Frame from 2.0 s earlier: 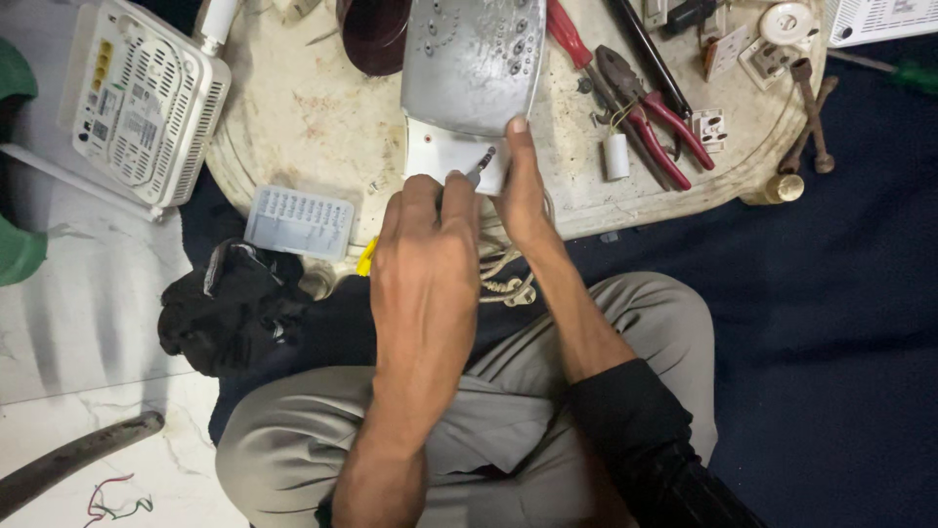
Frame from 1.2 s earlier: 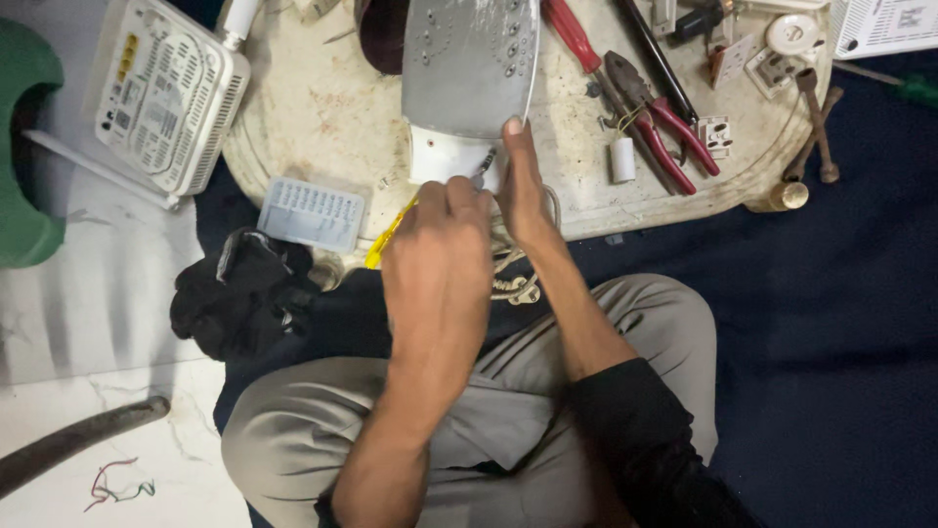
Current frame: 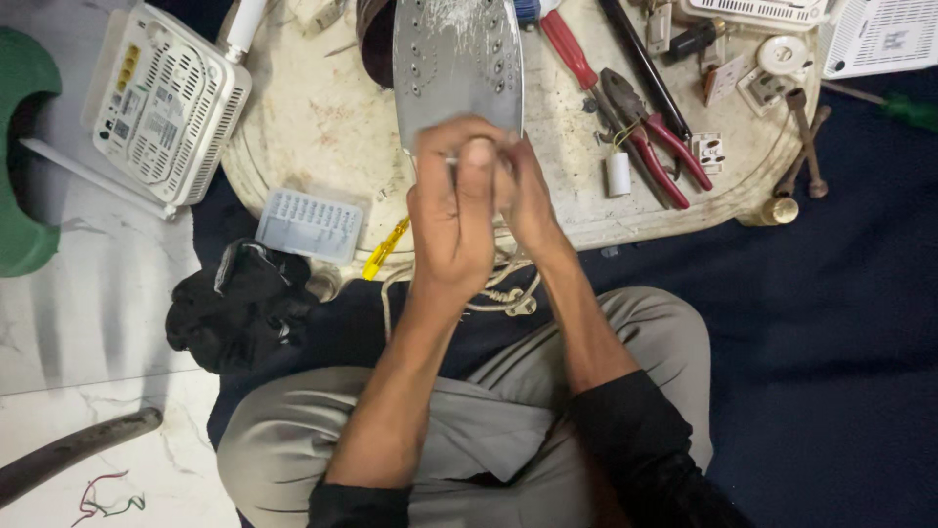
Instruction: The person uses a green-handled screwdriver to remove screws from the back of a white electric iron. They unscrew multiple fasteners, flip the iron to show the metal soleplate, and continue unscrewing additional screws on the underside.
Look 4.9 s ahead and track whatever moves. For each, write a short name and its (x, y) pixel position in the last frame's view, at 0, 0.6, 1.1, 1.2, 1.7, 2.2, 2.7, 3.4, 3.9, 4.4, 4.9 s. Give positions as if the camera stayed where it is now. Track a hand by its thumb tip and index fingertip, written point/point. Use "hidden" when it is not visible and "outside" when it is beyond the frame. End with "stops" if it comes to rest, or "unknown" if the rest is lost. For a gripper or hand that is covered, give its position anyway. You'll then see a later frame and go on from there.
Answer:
electric iron with metal soleplate: (459, 79) (441, 78) (463, 84) (454, 82) (461, 83) (460, 78) (457, 71) (460, 70) (483, 72) (441, 69) (402, 82)
green-handled screwdriver: (456, 161) (455, 167) (462, 208) (463, 202) (468, 171) hidden hidden (461, 147) (501, 168) (461, 161) hidden
left hand: (481, 155)/(491, 145) (472, 162)/(488, 159) (475, 162)/(446, 150) (453, 168)/(446, 148) (434, 130)/(425, 122) (453, 149)/(473, 155) (476, 134)/(445, 153) (495, 134)/(468, 123) (530, 161)/(524, 132) (472, 153)/(484, 132) (413, 172)/(427, 160)
right hand: (520, 142)/(481, 153) (487, 157)/(466, 165) (514, 136)/(462, 139) (502, 135)/(470, 124) (514, 135)/(480, 131) (523, 144)/(495, 138) (515, 131)/(464, 137) (518, 123)/(486, 117) (537, 128)/(501, 130) (498, 137)/(471, 130) (468, 152)/(462, 120)

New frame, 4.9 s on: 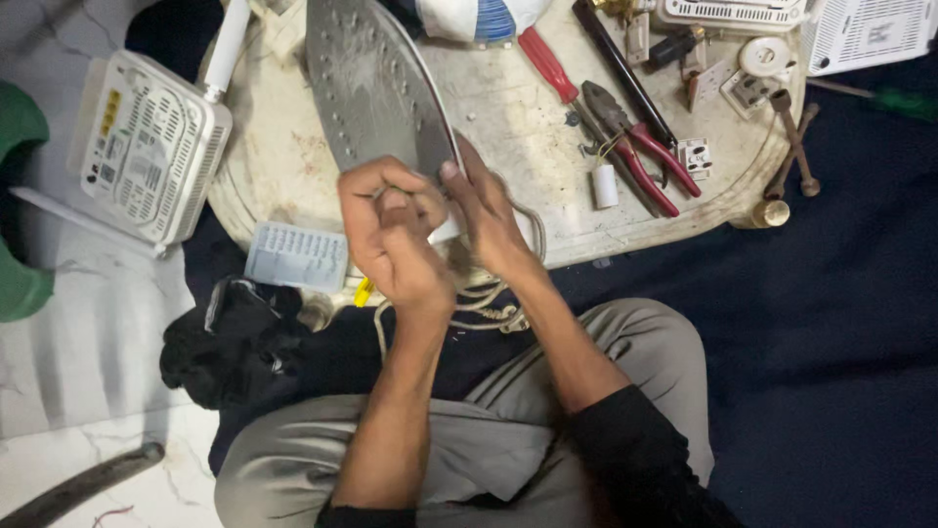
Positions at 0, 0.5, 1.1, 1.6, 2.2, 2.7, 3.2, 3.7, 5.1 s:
electric iron with metal soleplate: (384, 103) (445, 106) (409, 91) (411, 101) (417, 104) (422, 96) (406, 99) (410, 97) (422, 103)
green-handled screwdriver: hidden hidden (429, 175) (427, 192) (436, 184) (443, 178) (432, 171) (422, 165) (467, 169)
left hand: (395, 195)/(408, 183) (448, 198)/(452, 181) (450, 157)/(454, 140) (442, 167)/(447, 157) (438, 159)/(461, 207) (416, 153)/(436, 126) (441, 161)/(452, 149) (453, 139)/(445, 142) (446, 149)/(459, 117)
right hand: (452, 169)/(446, 136) (502, 150)/(496, 97) (480, 163)/(482, 118) (469, 157)/(475, 107) (494, 153)/(484, 128) (482, 150)/(484, 102) (482, 162)/(478, 119) (470, 157)/(478, 105) (485, 147)/(475, 102)

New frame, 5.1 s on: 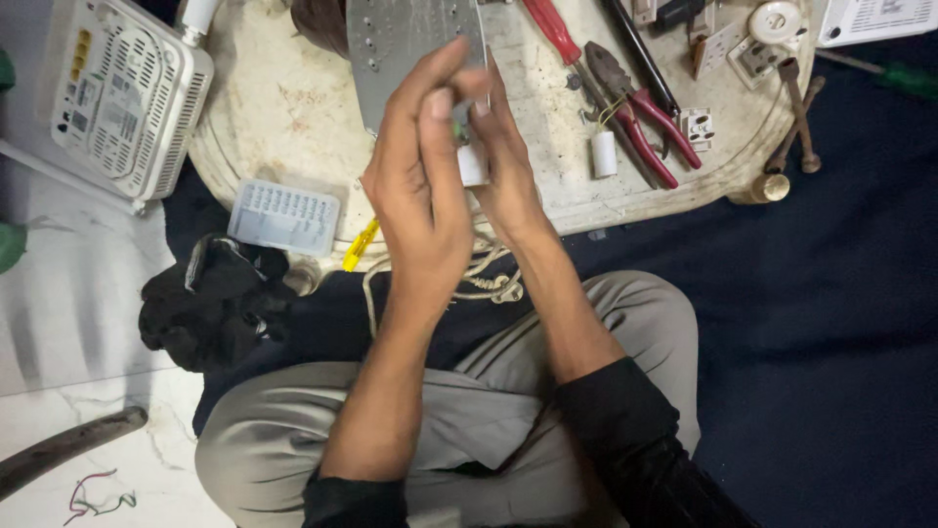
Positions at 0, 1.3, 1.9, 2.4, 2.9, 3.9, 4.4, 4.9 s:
electric iron with metal soleplate: (410, 56) (408, 52) (438, 64) (419, 67) (398, 63) (429, 76) (424, 61) (403, 65)
green-handled screwdriver: (459, 129) (455, 103) (441, 140) hidden hidden (446, 146) (424, 151) (422, 120)
left hand: (435, 106)/(450, 68) (472, 108)/(450, 74) (405, 120)/(431, 101) (425, 149)/(431, 140) (419, 140)/(425, 125) (413, 149)/(422, 138) (401, 102)/(415, 101) (441, 111)/(449, 87)
right hand: (480, 107)/(469, 57) (475, 107)/(475, 53) (496, 99)/(496, 48) (485, 107)/(479, 50) (471, 118)/(467, 63) (490, 105)/(492, 50) (482, 114)/(477, 59) (474, 117)/(477, 61)

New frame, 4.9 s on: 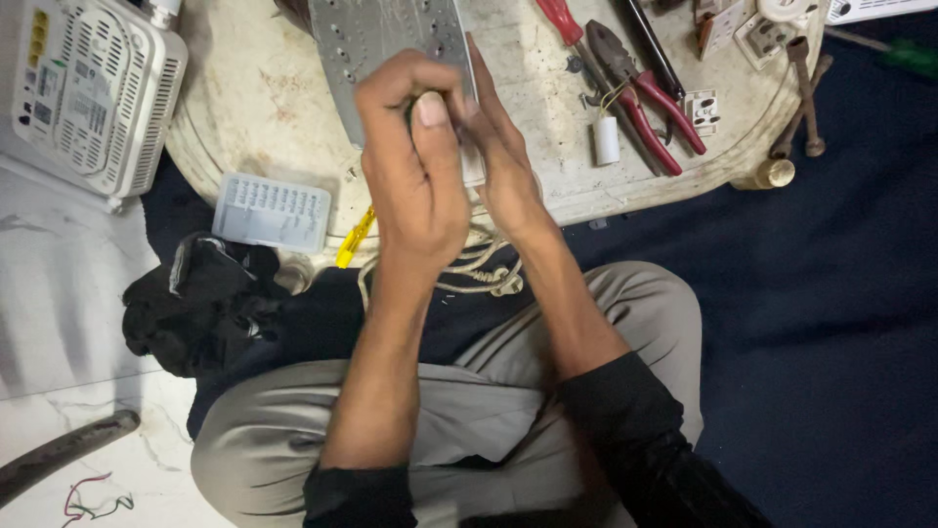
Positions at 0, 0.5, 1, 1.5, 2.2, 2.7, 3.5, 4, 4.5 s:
electric iron with metal soleplate: (393, 47) (405, 42) (411, 45) (396, 44) (389, 41) (410, 51) (408, 49) (435, 48) (421, 55)
green-handled screwdriver: (413, 111) (440, 95) (438, 133) (449, 118) (466, 95) (420, 155) (445, 140) (471, 116) hidden
left hand: (434, 102)/(442, 75) (463, 100)/(428, 81) (407, 120)/(432, 114) (412, 128)/(438, 140) (481, 105)/(458, 69) (435, 147)/(441, 138) (471, 128)/(458, 74) (493, 120)/(472, 97) (415, 135)/(445, 136)
right hand: (469, 104)/(473, 42) (474, 96)/(474, 42) (482, 100)/(483, 40) (473, 104)/(471, 45) (476, 103)/(473, 54) (482, 98)/(476, 37) (477, 107)/(477, 56) (511, 102)/(501, 48) (490, 98)/(494, 42)

